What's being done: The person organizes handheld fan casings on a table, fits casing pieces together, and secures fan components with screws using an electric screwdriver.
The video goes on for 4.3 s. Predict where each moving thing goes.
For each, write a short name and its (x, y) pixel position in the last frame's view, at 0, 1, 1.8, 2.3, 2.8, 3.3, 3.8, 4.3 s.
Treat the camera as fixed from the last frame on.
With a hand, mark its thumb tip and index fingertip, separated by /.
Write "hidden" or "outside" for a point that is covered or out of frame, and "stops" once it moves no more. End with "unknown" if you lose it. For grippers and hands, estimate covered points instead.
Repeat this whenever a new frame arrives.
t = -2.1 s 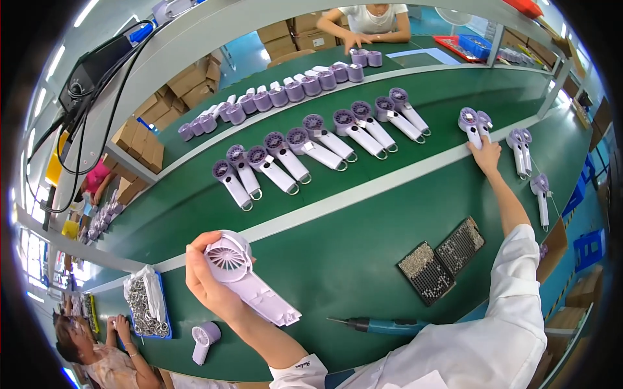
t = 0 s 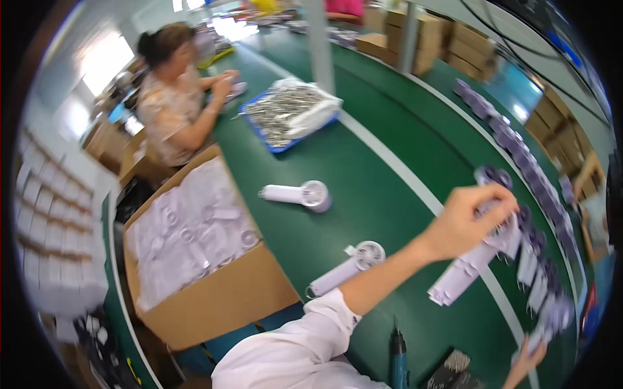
lilac fan casing half with grille: (477, 258) (442, 218) (435, 217) (440, 228) (445, 243) (443, 246) (435, 232) (453, 243)
pair of lilac handheld fans: (548, 324) (469, 163) (475, 172) (483, 187) stops
left hand: (505, 205)/(507, 207) (425, 145)/(463, 172) (411, 141)/(458, 170) (459, 164)/(476, 176) (482, 180)/(494, 195) (472, 179)/(483, 202) (460, 164)/(470, 193) (470, 174)/(479, 201)
right hand: (532, 344)/(545, 342) (451, 171)/(465, 176) (457, 180)/(475, 181) (504, 251)/(514, 232) (452, 268)/(494, 212) (462, 275)/(495, 244) outside outside

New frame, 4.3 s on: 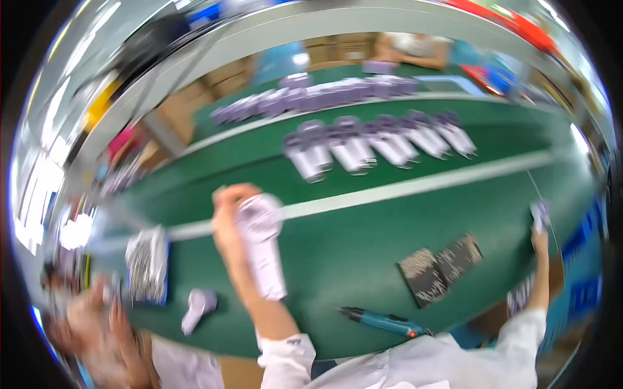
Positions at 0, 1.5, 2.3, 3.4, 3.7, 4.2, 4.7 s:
lilac fan casing half with grille: (264, 243) (284, 223) (305, 226) (296, 208) (294, 210) stops
single lilac handheld fan: (539, 217) hidden hidden hidden hidden (188, 361) (188, 361)
left hand: (214, 197)/(244, 197) (216, 186)/(235, 193) (255, 178)/(254, 181) (254, 177)/(253, 181) (256, 176)/(254, 181) (259, 176)/(258, 181) (261, 176)/(259, 182)
right hand: (521, 226)/(524, 228) (297, 183)/(283, 184) (292, 221)/(291, 218) (297, 221)/(296, 212) (294, 223)/(294, 214) (292, 226)/(293, 219) (292, 230)/(292, 216)

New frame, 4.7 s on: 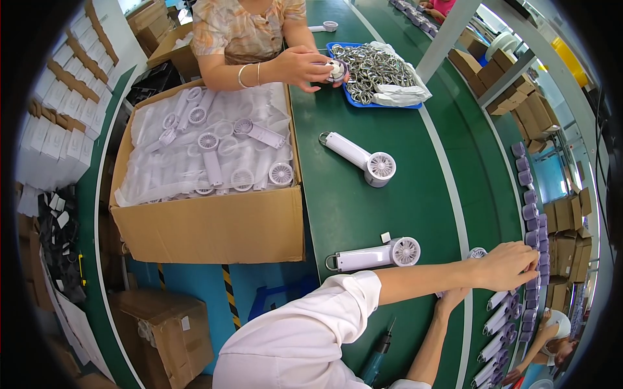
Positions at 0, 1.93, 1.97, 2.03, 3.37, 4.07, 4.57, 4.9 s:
lilac fan casing half with grille: (465, 268) (466, 269) (466, 268) (465, 268) (472, 302) (516, 341) (520, 351) (519, 351)
left hand: (531, 276)/(525, 270) (531, 276)/(523, 272) (531, 276)/(523, 272) (531, 276)/(523, 273) (519, 280)/(520, 261) (498, 335)/(524, 308) (486, 352)/(529, 315) (491, 349)/(527, 321)
right hand: (453, 270)/(460, 265) (450, 271)/(459, 267) (450, 271)/(459, 267) (450, 270)/(459, 267) (486, 283)/(476, 284) (491, 333)/(485, 327) (490, 342)/(480, 338) (488, 343)/(478, 338)

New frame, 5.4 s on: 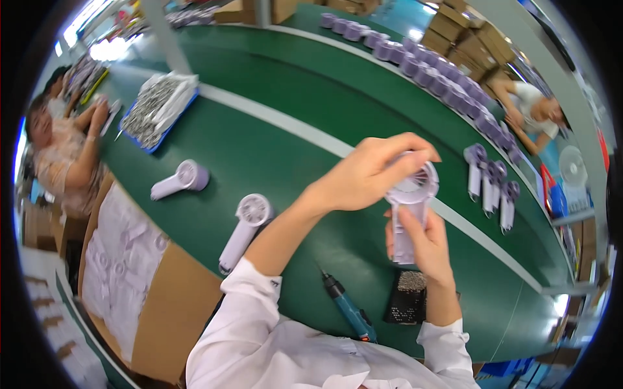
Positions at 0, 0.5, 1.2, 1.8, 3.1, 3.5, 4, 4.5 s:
lilac fan casing half with grille: (410, 207) (409, 207) (369, 205) (365, 220) stops
left hand: (422, 157)/(434, 160) (430, 151)/(427, 154) (152, 372)/outside unknown
right hand: (404, 211)/(389, 213) (389, 204)/(403, 191) (367, 224)/(382, 209) (407, 244)/(423, 233) (484, 304)/(483, 308) stops

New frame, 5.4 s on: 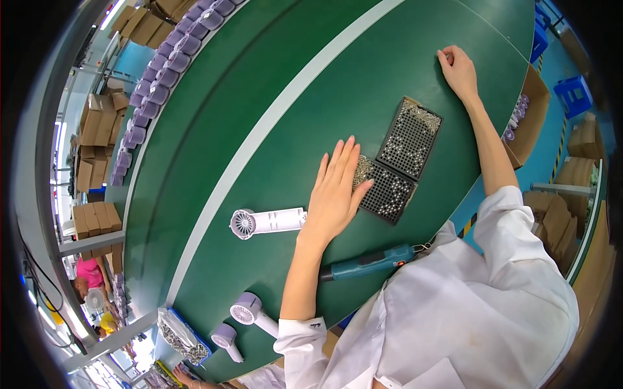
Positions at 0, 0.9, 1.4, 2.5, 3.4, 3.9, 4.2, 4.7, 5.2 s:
left hand: (369, 181)/(357, 146) (373, 190)/(371, 158) (361, 179)/(357, 159) (307, 176)/(321, 175) (349, 172)/(345, 169) (367, 178)/(350, 145) (375, 184)/(359, 147) (394, 180)/(372, 144) (399, 166)/(374, 136)
right hand: (439, 52)/(444, 54) (440, 53)/(445, 55) (441, 52)/(446, 55) (443, 51)/(449, 53) (441, 50)/(447, 53) (442, 51)/(446, 55) (441, 50)/(447, 52) (446, 46)/(449, 46) (435, 44)/(442, 40)

